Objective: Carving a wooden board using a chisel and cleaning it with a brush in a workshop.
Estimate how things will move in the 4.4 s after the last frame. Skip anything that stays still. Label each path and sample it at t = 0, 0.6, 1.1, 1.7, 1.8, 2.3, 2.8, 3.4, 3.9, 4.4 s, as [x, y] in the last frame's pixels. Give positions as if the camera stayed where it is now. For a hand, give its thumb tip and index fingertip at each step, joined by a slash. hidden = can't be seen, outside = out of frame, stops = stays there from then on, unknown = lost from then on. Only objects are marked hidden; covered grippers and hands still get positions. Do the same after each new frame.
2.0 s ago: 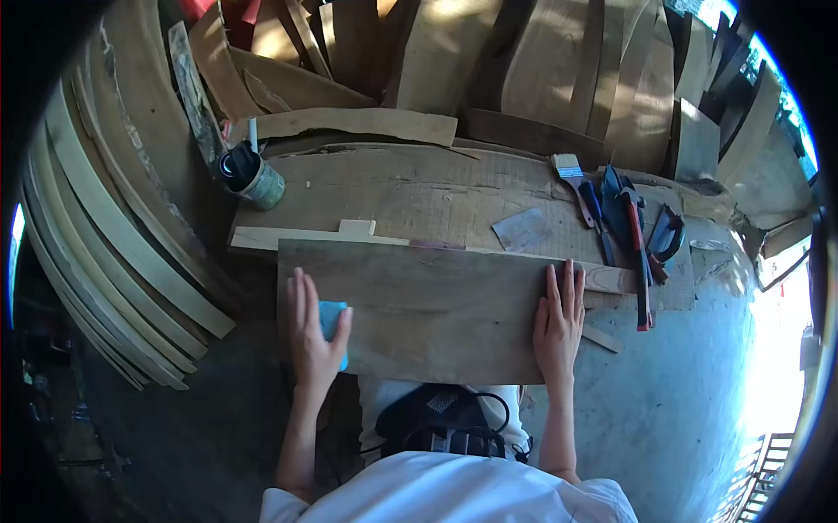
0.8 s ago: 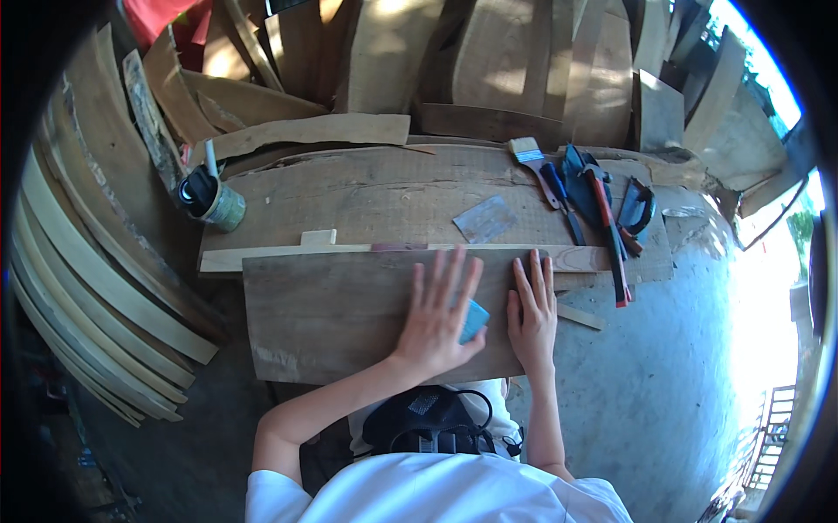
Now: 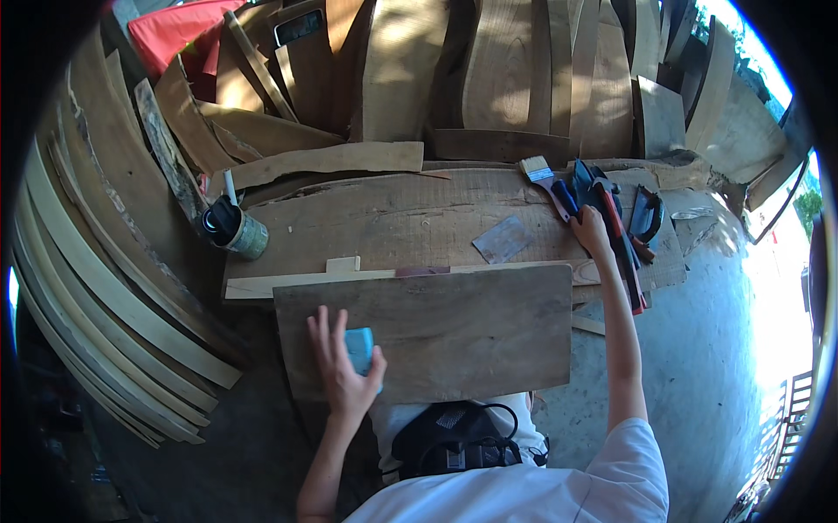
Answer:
light blue sanding block: [359, 350] [380, 351] [342, 338] [459, 341] [455, 343] [403, 332] [395, 315] [270, 320] [402, 308] [271, 340]
wooden-handled paintbrush: [546, 184] [546, 183] [552, 195] [439, 300] [442, 301] [452, 312] [428, 307] [604, 283] [448, 298] [604, 305]
left hand: [376, 350]/[342, 312] [400, 360]/[369, 324] [357, 328]/[327, 306] [473, 372]/[444, 293] [462, 387]/[425, 299] [426, 356]/[377, 294] [414, 347]/[400, 280] [293, 347]/[252, 289] [416, 343]/[406, 269] [299, 367]/[257, 307]
right hand: [572, 218]/[578, 215] [549, 214]/[553, 210] [569, 208]/[572, 209] [517, 268]/[509, 269] [489, 281]/[486, 276] [489, 299]/[488, 293] [444, 297]/[443, 293] [624, 276]/[620, 280] [465, 283]/[466, 288] [621, 290]/[618, 293]

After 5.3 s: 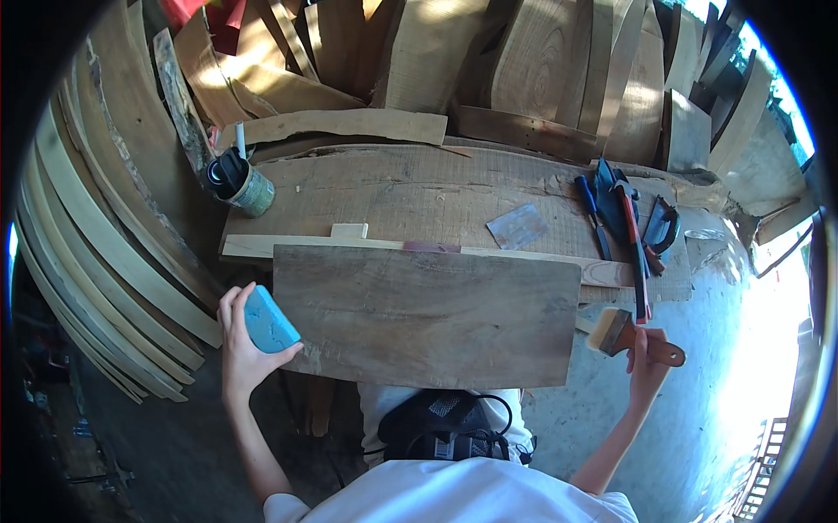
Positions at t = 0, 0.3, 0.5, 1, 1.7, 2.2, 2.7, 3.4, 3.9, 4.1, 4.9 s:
light blue sanding block: [268, 320] [433, 339] [413, 349] [292, 334] [300, 356] [401, 366] [286, 350] [345, 330] [390, 322] [418, 320] [438, 292]
wooden-handled paintbrush: [628, 337] [476, 355] [485, 353] [605, 354] [575, 379] [486, 384] [588, 377] [524, 346] [507, 342] [465, 337] [484, 292]
left hand: [293, 348]/[251, 286] [441, 371]/[446, 296] [419, 383]/[422, 312] [320, 361]/[274, 298] [324, 382]/[288, 322] [418, 401]/[405, 324] [313, 368]/[268, 318] [365, 359]/[335, 290] [410, 362]/[390, 277] [435, 359]/[428, 279] [458, 332]/[454, 247]
right hand: [635, 332]/[632, 336] [464, 362]/[467, 350] [483, 362]/[484, 354] [612, 354]/[613, 353] [581, 382]/[582, 379] [481, 386]/[481, 381] [593, 378]/[596, 376] [528, 345]/[531, 341] [506, 349]/[507, 336] [454, 338]/[453, 330] [478, 292]/[476, 285]

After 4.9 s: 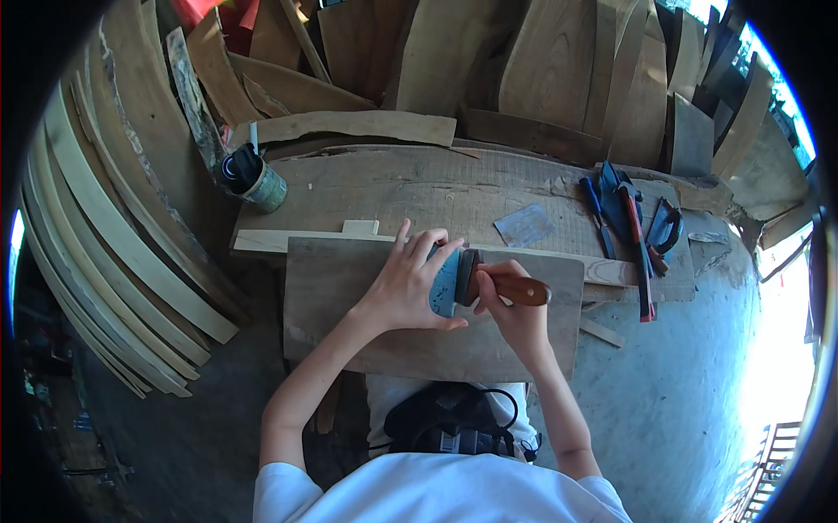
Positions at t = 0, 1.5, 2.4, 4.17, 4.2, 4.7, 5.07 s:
light blue sanding block: [445, 284] [320, 312] [329, 300] [331, 300] [331, 301] [331, 297] [338, 300]
wooden-handled paintbrush: [490, 282] [632, 325] [556, 303] [461, 298] [472, 290] [636, 306] [432, 328]
left hand: [465, 324]/[461, 240] [355, 338]/[300, 271] [373, 315]/[306, 263] [368, 307]/[299, 271] [369, 307]/[299, 272] [371, 303]/[297, 266] [377, 304]/[302, 269]
right hand: [484, 283]/[482, 276] [640, 328]/[642, 322] [555, 326]/[558, 316] [482, 301]/[472, 298] [494, 293]/[483, 289] [657, 312]/[650, 307] [464, 340]/[454, 328]

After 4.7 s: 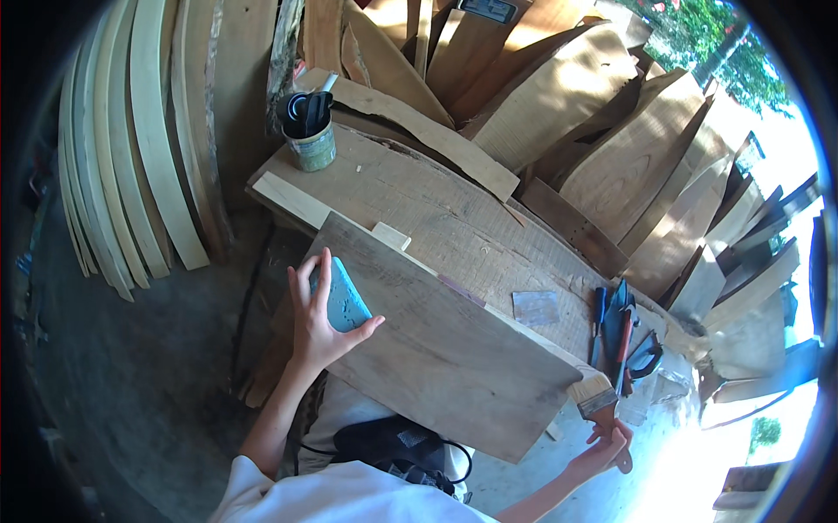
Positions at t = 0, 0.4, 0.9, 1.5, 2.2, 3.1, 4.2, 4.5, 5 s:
light blue sanding block: [343, 297] [350, 301] [344, 289] [337, 286] [328, 283] [325, 290] [316, 289] [321, 287] [338, 292]
wooden-handled paintbrush: [604, 416] [430, 370] [522, 394] [494, 368] [487, 375] [454, 384] [538, 480] outside [436, 389]
left hand: [378, 320]/[324, 249] [382, 323]/[327, 255] [373, 316]/[324, 247] [377, 310]/[351, 249] [359, 305]/[321, 245] [364, 312]/[321, 250] [355, 308]/[315, 247] [358, 306]/[318, 246] [374, 314]/[325, 250]
right hand: [620, 428]/[615, 421] [455, 394]/[451, 379] [537, 410]/[534, 403] [514, 386]/[513, 382] [505, 385]/[502, 380] [463, 411]/[473, 399] [542, 487]/[543, 485] outside [475, 390]/[464, 387]

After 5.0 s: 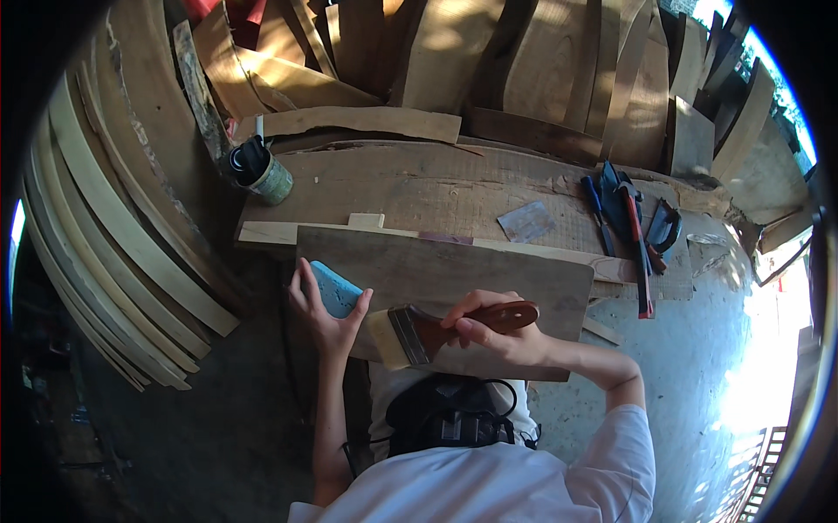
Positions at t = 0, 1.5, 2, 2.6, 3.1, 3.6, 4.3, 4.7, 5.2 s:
light blue sanding block: [335, 289] [330, 284] [361, 308] [536, 285] [553, 214] stops
wooden-handled paintbrush: [439, 332] [645, 350] [434, 317] [562, 269] [567, 198] [573, 207] stops
blue-handled chisel: [598, 214] [598, 214] [598, 214] [598, 214] [598, 214] [598, 214] [611, 191] [632, 210] [550, 281]
left hand: [368, 292]/[302, 260] [360, 288]/[298, 257] [389, 328]/[345, 271] [475, 370]/[502, 308] [415, 331]/[401, 300] [466, 498]/[469, 452] outside outside outside
right hand: [466, 318]/[458, 319] [661, 354]/[653, 352] [434, 334]/[430, 317] [528, 319]/[544, 303] [554, 211]/[562, 196] [598, 212]/[603, 206] [606, 184]/[612, 187] [636, 215]/[635, 201] [563, 306]/[561, 258]

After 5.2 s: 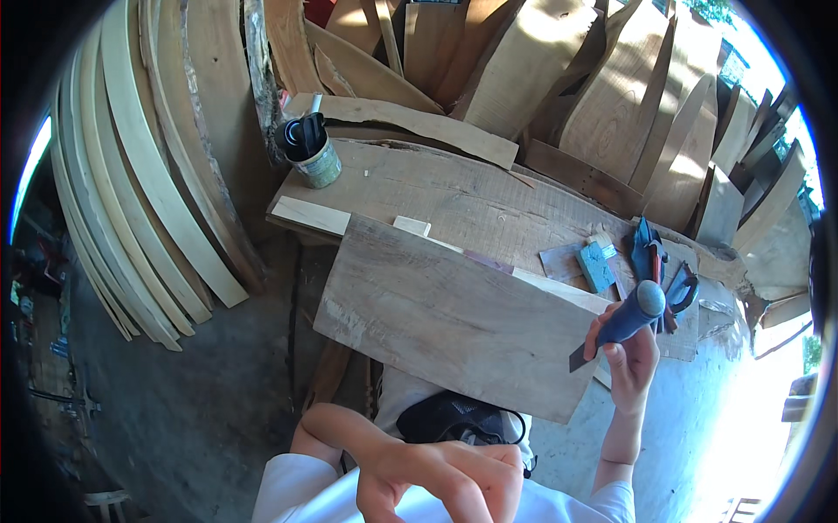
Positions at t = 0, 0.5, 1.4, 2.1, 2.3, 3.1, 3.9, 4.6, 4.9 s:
blue-handled chisel: [614, 329] [616, 331] [622, 334] [519, 380] [529, 393] [534, 360] [532, 325] [538, 341] [541, 365]
rectangular wooden board: [453, 322] [453, 322] [453, 322] [468, 306] stops
left hand: outside [375, 513]/[479, 499] [433, 388]/[440, 354] [453, 354]/[469, 337] [450, 353]/[462, 342] [450, 355]/[468, 341] stops
right hand: [606, 351]/[608, 308] [611, 344]/[610, 314] [654, 355]/[637, 353] [476, 426]/[503, 427] [497, 427]/[517, 440] [509, 388]/[525, 403] [507, 359]/[523, 371] [515, 376]/[529, 389] [518, 399]/[534, 411]

